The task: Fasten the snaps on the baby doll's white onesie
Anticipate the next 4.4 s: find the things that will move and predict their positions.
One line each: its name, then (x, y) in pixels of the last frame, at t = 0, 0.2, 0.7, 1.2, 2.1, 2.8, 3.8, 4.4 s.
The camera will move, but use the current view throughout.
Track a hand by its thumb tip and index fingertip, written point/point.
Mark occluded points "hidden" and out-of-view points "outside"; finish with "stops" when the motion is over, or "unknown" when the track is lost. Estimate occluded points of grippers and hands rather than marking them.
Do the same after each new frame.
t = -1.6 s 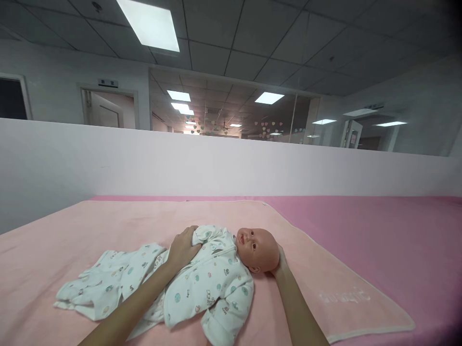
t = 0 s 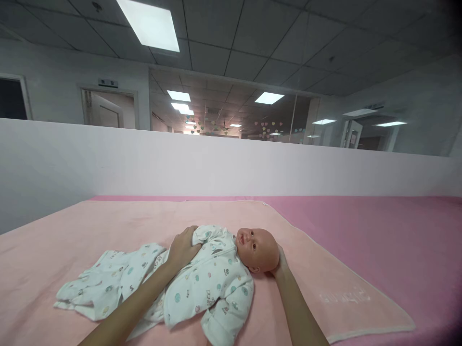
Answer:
right hand: (254, 240)/(242, 239) (253, 241)/(241, 238) (237, 240)/(234, 252) (251, 242)/(250, 236) (250, 242)/(241, 249) (253, 239)/(246, 241) (251, 239)/(241, 249) (245, 234)/(231, 242)

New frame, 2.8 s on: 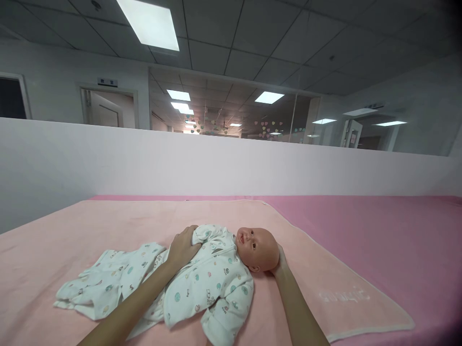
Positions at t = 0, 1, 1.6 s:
right hand: (253, 238)/(246, 240) (251, 239)/(241, 248) (245, 233)/(231, 242)

